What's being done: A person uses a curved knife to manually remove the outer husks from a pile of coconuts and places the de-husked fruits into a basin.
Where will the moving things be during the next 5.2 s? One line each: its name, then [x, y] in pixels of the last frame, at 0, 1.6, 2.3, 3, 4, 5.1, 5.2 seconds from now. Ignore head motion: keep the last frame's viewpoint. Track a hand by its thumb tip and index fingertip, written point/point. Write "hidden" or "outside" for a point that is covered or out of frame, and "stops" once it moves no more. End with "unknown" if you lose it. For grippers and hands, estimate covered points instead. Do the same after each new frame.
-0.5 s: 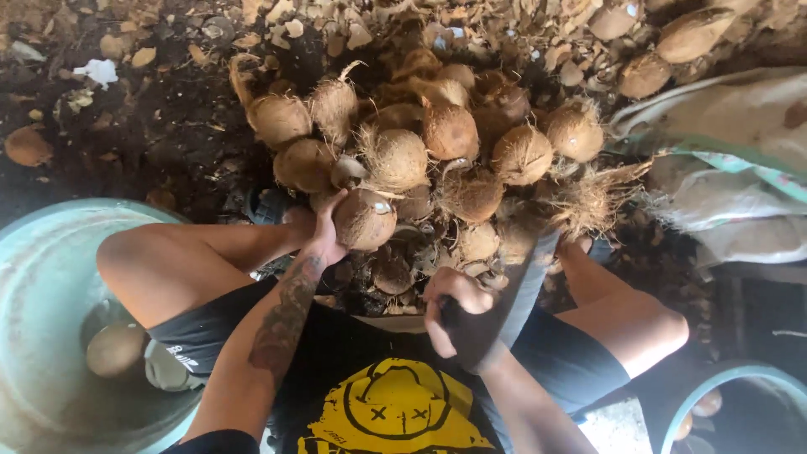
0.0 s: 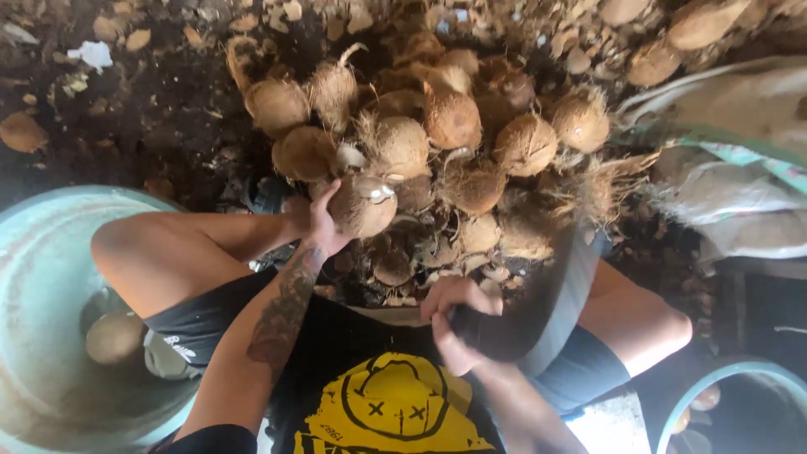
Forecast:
curved knife: [555, 309] [411, 249] [592, 243] [543, 285] [420, 249] [414, 249] [427, 243]
right hand: [430, 310]/[430, 311] [411, 302]/[414, 306] [448, 292]/[456, 291] [432, 307]/[431, 320] [422, 303]/[422, 315] [408, 296]/[417, 298] [420, 293]/[425, 297]

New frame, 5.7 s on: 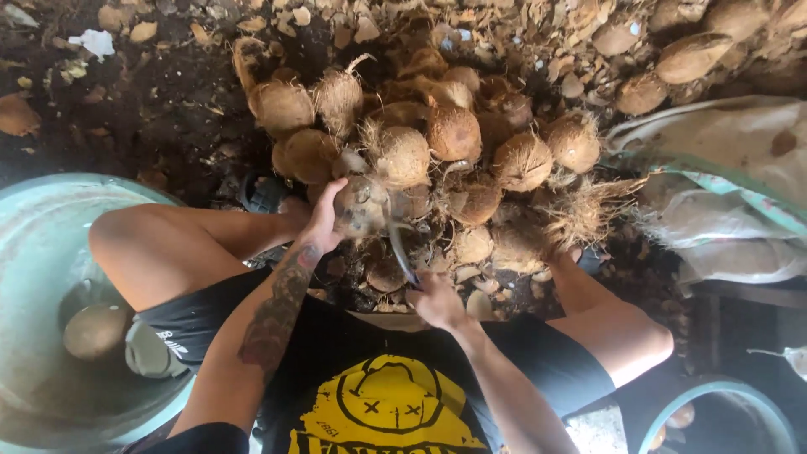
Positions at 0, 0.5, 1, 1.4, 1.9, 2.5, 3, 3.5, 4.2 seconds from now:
curved knife: [400, 250] [518, 241] [435, 255] [413, 257] [414, 245] [409, 252] [489, 299] [575, 294] [514, 295]
round brown coconut: [361, 207] [360, 206] [371, 221] [365, 221] [363, 212] [357, 213] [360, 209] [364, 216] [363, 209]
left hand: [347, 174]/[345, 189] [340, 180]/[358, 181] [359, 186]/[364, 192] [360, 183]/[370, 182] [355, 184]/[371, 182] [352, 177]/[362, 184] [355, 179]/[350, 187] [367, 193]/[362, 188] [358, 191]/[368, 190]
right hand: [407, 297]/[411, 296] [436, 295]/[443, 299] [421, 298]/[417, 310] [407, 303]/[408, 319] [389, 290]/[391, 294] [402, 297]/[401, 293] [411, 297]/[407, 292] [442, 287]/[450, 294] [436, 284]/[429, 289]

